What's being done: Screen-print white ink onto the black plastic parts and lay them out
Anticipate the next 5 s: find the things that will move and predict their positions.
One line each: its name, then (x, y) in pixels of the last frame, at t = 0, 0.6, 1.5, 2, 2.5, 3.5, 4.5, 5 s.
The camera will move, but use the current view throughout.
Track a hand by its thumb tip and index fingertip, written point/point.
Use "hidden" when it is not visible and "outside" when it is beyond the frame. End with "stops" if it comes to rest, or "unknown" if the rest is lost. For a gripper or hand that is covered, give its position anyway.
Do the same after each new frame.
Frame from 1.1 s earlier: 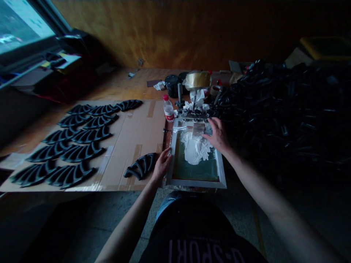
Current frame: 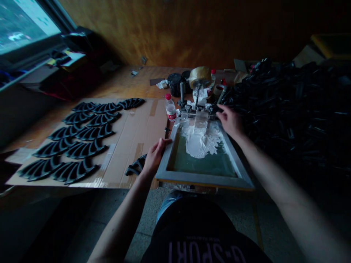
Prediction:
hinged screen-printing frame with yellow edge: (201, 148) (209, 114) stops
fan-shaped bunch of black plastic parts: (140, 164) (140, 164) (133, 155) (126, 152) (125, 119) (122, 112) (129, 115) (129, 115)
black plastic part: (139, 166) (139, 166) (136, 157) (134, 155) (131, 121) (126, 114) hidden hidden
black plastic part: (132, 170) (132, 170) (126, 157) (123, 155) (121, 119) (118, 112) hidden hidden
black plastic part: hidden (187, 153) (126, 161) (124, 162) (121, 122) (116, 114) hidden hidden
left hand: (164, 140)/(171, 142) (185, 159)/(191, 163) (130, 160)/(131, 166) (147, 165)/(143, 158) (137, 132)/(137, 126) (130, 123)/(129, 118) (154, 153)/(148, 147) (162, 153)/(159, 150)
right hand: (218, 114)/(219, 106) (194, 155)/(196, 157) (147, 165)/(149, 158) (152, 172)/(152, 163) (158, 175)/(154, 165) (161, 167)/(155, 166) (252, 146)/(247, 142) (243, 146)/(238, 141)

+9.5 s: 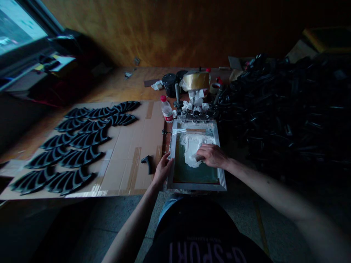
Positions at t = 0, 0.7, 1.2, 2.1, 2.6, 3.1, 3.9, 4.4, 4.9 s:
hinged screen-printing frame with yellow edge: (196, 153) (202, 126) (195, 117) (202, 113) (195, 154) (196, 154) (202, 127) (198, 114) (198, 114)
small ink squeegee: (200, 156) (201, 104) (201, 104) (201, 104) (201, 104) (196, 154) (201, 103) stops
black plastic part: hidden (197, 155) (180, 163) (155, 165) (144, 166) stops
black plastic part: hidden hidden hidden (197, 155) hidden hidden (197, 155) (177, 161) (141, 167)
left hand: (172, 159)/(170, 154) (151, 122)/(164, 122) (178, 164)/(180, 168) (155, 116)/(166, 123) (173, 158)/(169, 150) (173, 158)/(171, 152) (150, 121)/(162, 121) (176, 163)/(180, 167) (146, 164)/(142, 173)
right hand: (202, 159)/(199, 161) (220, 129)/(220, 130) (202, 160)/(200, 160) (196, 157)/(193, 155) (206, 136)/(206, 127) (202, 158)/(197, 159) (223, 129)/(223, 131) (195, 165)/(195, 164) (233, 152)/(229, 148)

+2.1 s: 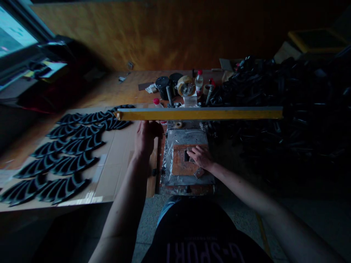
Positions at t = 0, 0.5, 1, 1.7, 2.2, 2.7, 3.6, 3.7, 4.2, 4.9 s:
hinged screen-printing frame with yellow edge: (193, 114) (190, 154) (191, 155) (194, 127) (190, 115) (190, 115) (190, 154) (190, 154) (191, 155) (194, 119)
small ink squeegee: (189, 102) (189, 102) (188, 155) (191, 104) (191, 104) (191, 104) (189, 134) (188, 141) (190, 163) (188, 105)
black plastic part: (149, 168) (138, 169) stops
black plastic part: (189, 156) hidden hidden (188, 155) (170, 163) (135, 171) (131, 174) stops
black plastic part: hidden hidden hidden hidden hidden (227, 147) hidden hidden hidden (192, 155)
left hand: (145, 119)/(157, 125) (167, 160)/(164, 152) (168, 159)/(166, 154) (140, 124)/(153, 123) (170, 165)/(175, 168) (141, 167)/(137, 177) (169, 161)/(164, 154) (169, 161)/(165, 154) (167, 161)/(165, 155) (142, 121)/(154, 123)
right hand: (190, 157)/(187, 156) (199, 136)/(198, 127) (196, 158)/(191, 160) (216, 129)/(216, 131) (189, 165)/(189, 165) (226, 151)/(223, 147) (193, 138)/(192, 130) (191, 145)/(190, 144) (195, 160)/(190, 162) (207, 140)/(209, 140)

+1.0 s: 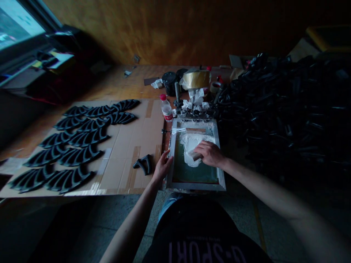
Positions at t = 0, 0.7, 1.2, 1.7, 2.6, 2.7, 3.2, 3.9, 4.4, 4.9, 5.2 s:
hinged screen-printing frame with yellow edge: (195, 153) (203, 126) (199, 113) (199, 113) (195, 152) (195, 152) (196, 154) (204, 118) (202, 114) stops
small ink squeegee: (196, 154) (201, 102) (201, 102) (201, 102) (197, 133) (195, 140) (196, 162) (197, 103) stops
black plastic part: hidden (197, 155) (176, 161) (140, 166) (136, 169) stops
black plastic part: hidden hidden hidden (234, 147) hidden hidden hidden (198, 154) (166, 168) (131, 173) (130, 174)
left hand: (173, 157)/(170, 151) (149, 120)/(162, 120) (176, 163)/(180, 166) (146, 163)/(141, 172) (174, 159)/(169, 151) (174, 158)/(170, 152) (172, 158)/(170, 153) (152, 118)/(163, 119) (168, 166)/(174, 169) (135, 172)/(136, 181) (144, 124)/(154, 122)
right hand: (202, 157)/(197, 159) (223, 128)/(223, 130) (195, 164)/(195, 164) (233, 152)/(229, 147) (199, 137)/(199, 129) (197, 144)/(196, 143) (201, 159)/(196, 161) (214, 140)/(216, 140) (201, 154)/(201, 156) (229, 142)/(229, 141) (200, 157)/(193, 155)

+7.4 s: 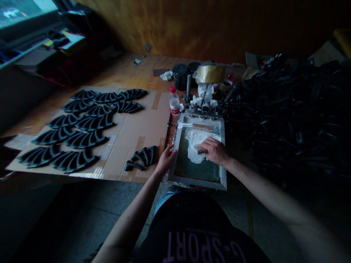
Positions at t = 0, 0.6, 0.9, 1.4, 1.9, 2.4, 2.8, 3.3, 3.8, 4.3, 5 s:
hinged screen-printing frame with yellow edge: (199, 150) (207, 142) (217, 111) (202, 107) (202, 107) (202, 107) (202, 107) (202, 107) (202, 107) (202, 107) (214, 108)
small ink squeegee: (202, 149) (210, 99) stops
black plastic part: (153, 153) (153, 153) (153, 153) (153, 153) (155, 150) (150, 146) (151, 144) (137, 119) stops
black plastic part: (146, 156) (146, 156) (146, 156) (146, 156) (146, 153) (142, 145) (142, 142) (129, 117) stops
black plastic part: (139, 159) (139, 159) (139, 159) (139, 159) (140, 157) (135, 145) (135, 141) (123, 116) (125, 120) stops
black plastic part: (133, 165) (133, 165) (133, 165) (133, 165) (131, 161) (127, 146) (126, 141) (115, 115) (119, 120) stops
black plastic part: hidden hidden (201, 152) (157, 170) (121, 167) (116, 146) (116, 141) (107, 116) (114, 121) stops
black plastic part: hidden hidden hidden hidden hidden hidden hidden hidden hidden (258, 137) (199, 151)
left hand: (177, 151)/(175, 146) (165, 126)/(176, 130) (164, 106)/(175, 107) (153, 165)/(158, 169) (134, 166)/(139, 174) (128, 149)/(126, 152) (145, 152)/(143, 146) (133, 124)/(128, 120) (143, 144)/(137, 139) (157, 161)/(150, 155) (162, 101)/(168, 108)
right hand: (206, 152)/(202, 153) (238, 113)/(237, 110) (207, 152)/(210, 152) (162, 170)/(162, 166) (150, 156)/(153, 154) (148, 156)/(148, 150) (150, 159)/(146, 153) (154, 161)/(151, 156) (193, 148)/(189, 146) (255, 143)/(252, 141) (203, 154)/(196, 151)

